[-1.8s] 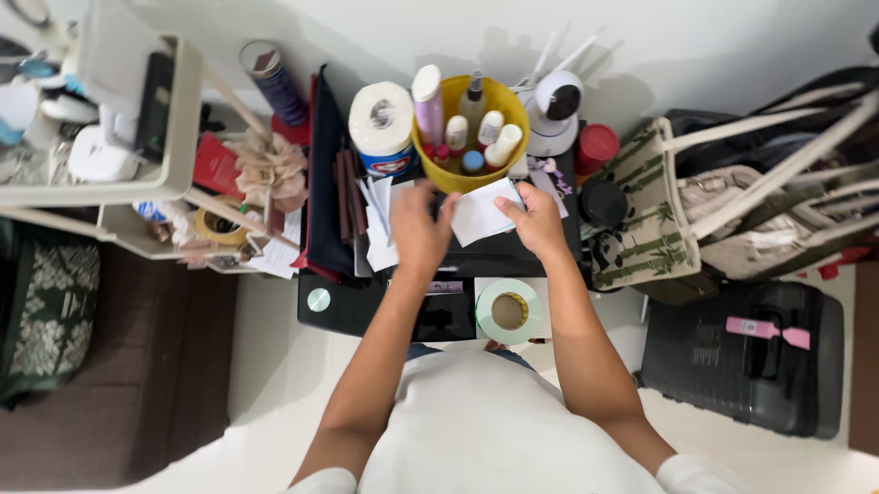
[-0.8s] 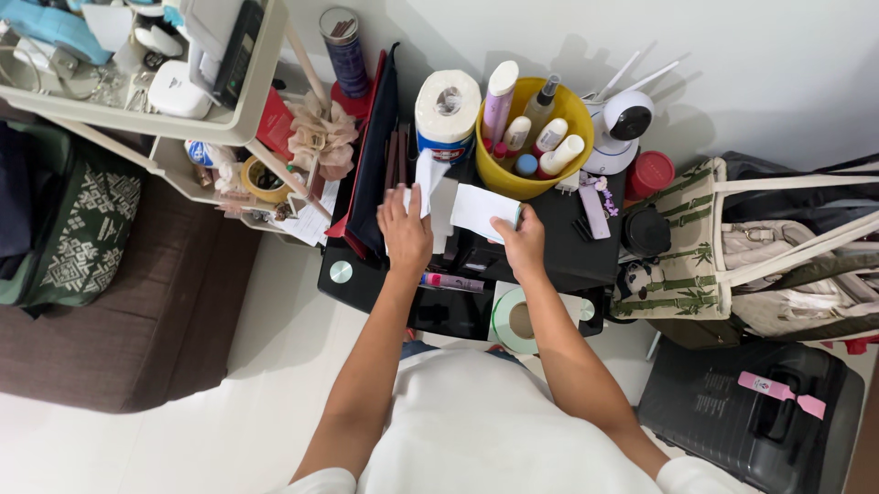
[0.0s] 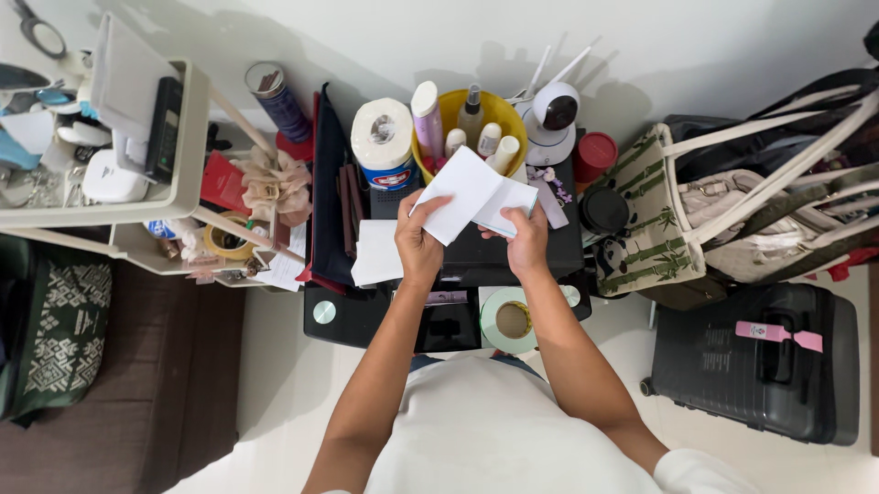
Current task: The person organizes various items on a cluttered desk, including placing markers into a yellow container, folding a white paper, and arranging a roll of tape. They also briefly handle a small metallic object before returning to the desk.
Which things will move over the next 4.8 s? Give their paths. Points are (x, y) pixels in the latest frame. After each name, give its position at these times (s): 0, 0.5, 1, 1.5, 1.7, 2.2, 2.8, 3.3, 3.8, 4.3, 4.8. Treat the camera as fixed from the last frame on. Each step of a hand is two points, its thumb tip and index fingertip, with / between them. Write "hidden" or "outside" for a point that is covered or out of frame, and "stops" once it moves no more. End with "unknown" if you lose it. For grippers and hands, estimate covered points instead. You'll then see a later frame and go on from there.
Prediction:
folded white paper packet with green edge: (510, 206) (520, 196) (540, 175) (501, 115) (496, 117) (492, 128) hidden hidden hidden hidden (506, 114)
folded white paper sheets: (456, 195) (474, 195) (489, 177) (456, 126) (459, 124) (465, 130) (472, 138) (454, 98) (443, 99) (445, 108) (445, 101)
left hand: (441, 212)/(447, 197) (446, 220)/(451, 174) (482, 194)/(459, 153) (460, 152)/(442, 142) (461, 155)/(444, 144) (462, 159)/(446, 145) (471, 162)/(451, 147) (478, 166)/(451, 142) (482, 167)/(455, 145) stops
right hand: (507, 208)/(502, 192) (504, 198)/(514, 185) (532, 173)/(532, 161) (516, 122)/(520, 107) (512, 125)/(508, 108) (505, 133)/(501, 111) (485, 133)/(475, 124) (470, 86)/(452, 95) (458, 90)/(437, 92) (458, 95)/(441, 102) (462, 89)/(447, 88)

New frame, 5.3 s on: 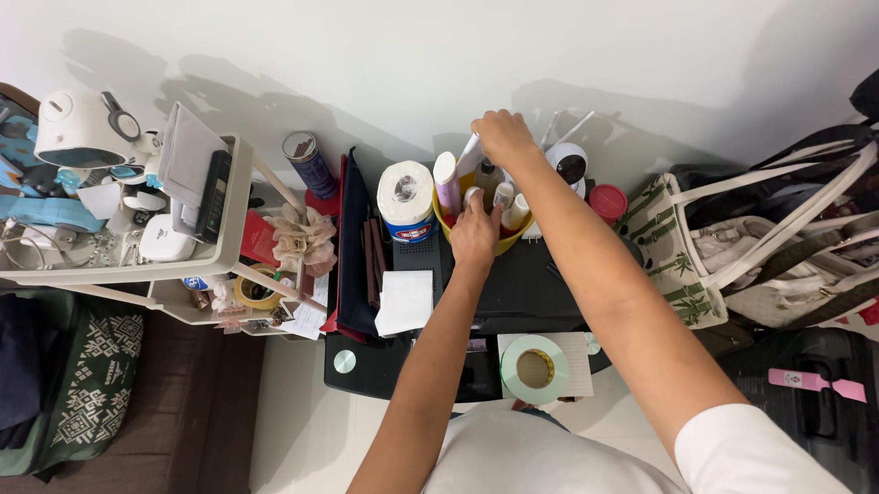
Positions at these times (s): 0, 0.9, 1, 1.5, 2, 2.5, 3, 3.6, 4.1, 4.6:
left hand: (501, 208)/(479, 193) (472, 190)/(468, 180) (457, 192)/(456, 188) (473, 207)/(472, 207) (484, 194)/(482, 192) (474, 190)/(472, 192) (475, 197)/(468, 199) (401, 284)/(387, 279) (380, 256)/(363, 242) (374, 302)/(372, 297)
right hand: (491, 141)/(479, 136) (519, 199)/(510, 184) (519, 214)/(508, 202) (514, 222)/(504, 221) (515, 223)/(505, 222) (500, 227)/(503, 231) (491, 218)/(490, 220) (445, 302)/(435, 300) (447, 299)/(436, 295) (412, 317)/(393, 297)

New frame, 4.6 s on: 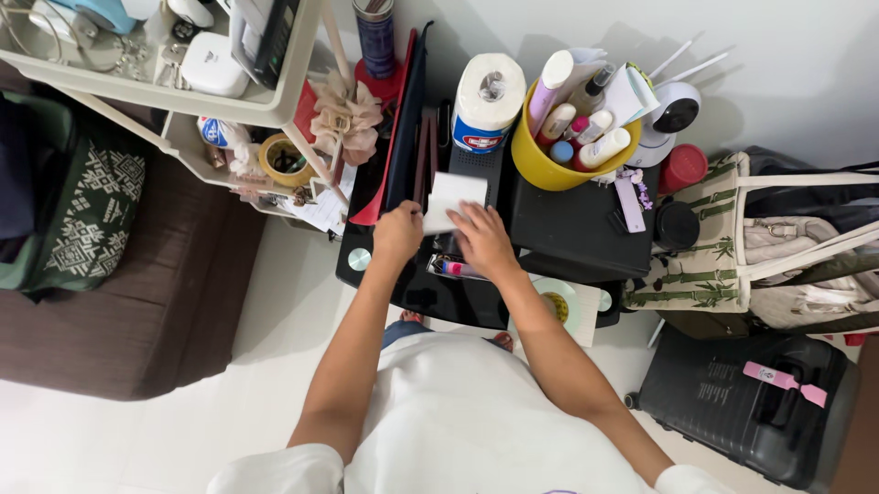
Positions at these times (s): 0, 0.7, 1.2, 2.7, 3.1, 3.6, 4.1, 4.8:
white folded napkins: (455, 202) (469, 221) (514, 205) (507, 199) stops
green and white tape roll: (554, 305) (554, 305) (554, 305) (554, 305) (569, 310) (573, 314) (634, 292) (639, 230)
left hand: (418, 214)/(416, 209) (457, 202)/(449, 189) (527, 250)/(524, 234) (524, 240)/(534, 227) (544, 311)/(551, 309) (519, 316)/(527, 317) (587, 306)/(575, 254) (590, 242)/(566, 218)
right hand: (461, 236)/(449, 211) (494, 236)/(487, 220) (560, 212)/(516, 200) (577, 242)/(565, 238) (538, 330)/(558, 310) (546, 333)/(557, 317) (571, 321)/(595, 295) (581, 259)/(608, 220)

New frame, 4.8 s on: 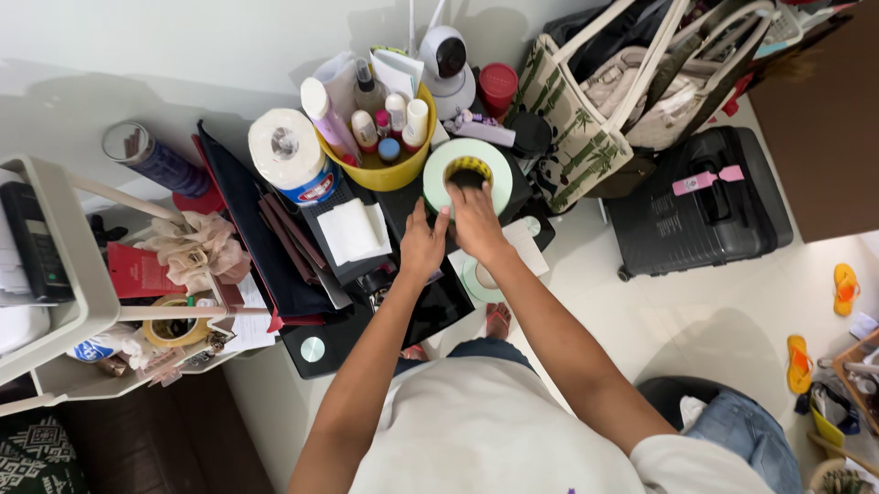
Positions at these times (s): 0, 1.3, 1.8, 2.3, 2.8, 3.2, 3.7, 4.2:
green and white tape roll: (467, 178) (457, 201) stops
green and white tape roll: (485, 277) (498, 253) (515, 183) (479, 166) stops
lined white notepad: (522, 254) (522, 254) (522, 254) (522, 254) (506, 255) (508, 259) (499, 254) (528, 239)
left hand: (445, 210)/(420, 200) (471, 316)/(460, 323) (487, 258)/(485, 263) (483, 254)/(473, 256) (491, 286)/(487, 272) (483, 285)/(486, 265) (484, 288)/(480, 257) (504, 267)/(499, 258)
right hand: (454, 226)/(449, 182) (480, 286)/(472, 281) (491, 241)/(495, 240) (494, 230)/(487, 222) (530, 277)/(524, 274) (548, 293)/(540, 286) (548, 311)/(540, 303) (551, 325)/(546, 319)

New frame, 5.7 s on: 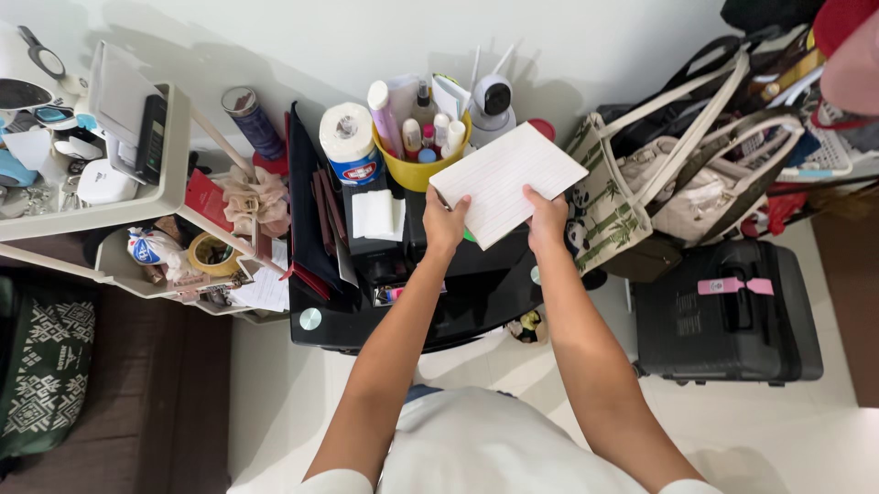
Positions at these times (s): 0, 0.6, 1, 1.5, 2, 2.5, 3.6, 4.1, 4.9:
lined white notepad: (508, 182) (486, 187) (477, 196) stops
wrapped toilet paper roll: (350, 140) (350, 140) (335, 136) (308, 128) (286, 155) (298, 176) (323, 157) stops
left hand: (466, 199)/(440, 184) (394, 185)/(383, 179) (356, 174)/(332, 131) (339, 160)/(312, 138) (306, 195)/(277, 168) (289, 204)/(266, 210) (312, 164)/(310, 154) (331, 163)/(324, 152) (320, 166)/(319, 159)
right hand: (528, 187)/(538, 179) (449, 190)/(476, 149) (353, 208)/(338, 175) (366, 211)/(358, 185) (324, 178)/(354, 157) (329, 176)/(331, 179) (337, 152)/(331, 162) (344, 175)/(351, 139) (331, 169)/(336, 150)

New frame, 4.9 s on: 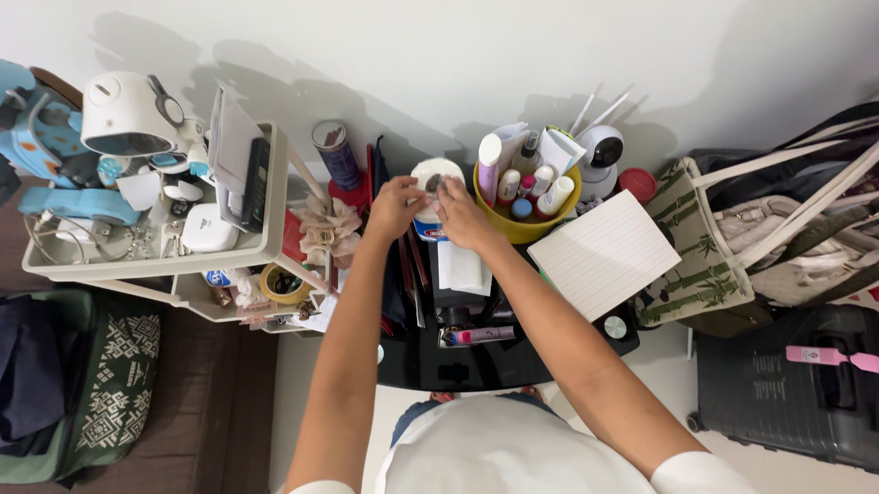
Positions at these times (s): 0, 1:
left hand: (426, 205)/(424, 196) (444, 173)/(431, 168)
right hand: (436, 208)/(440, 187) (453, 221)/(450, 196)

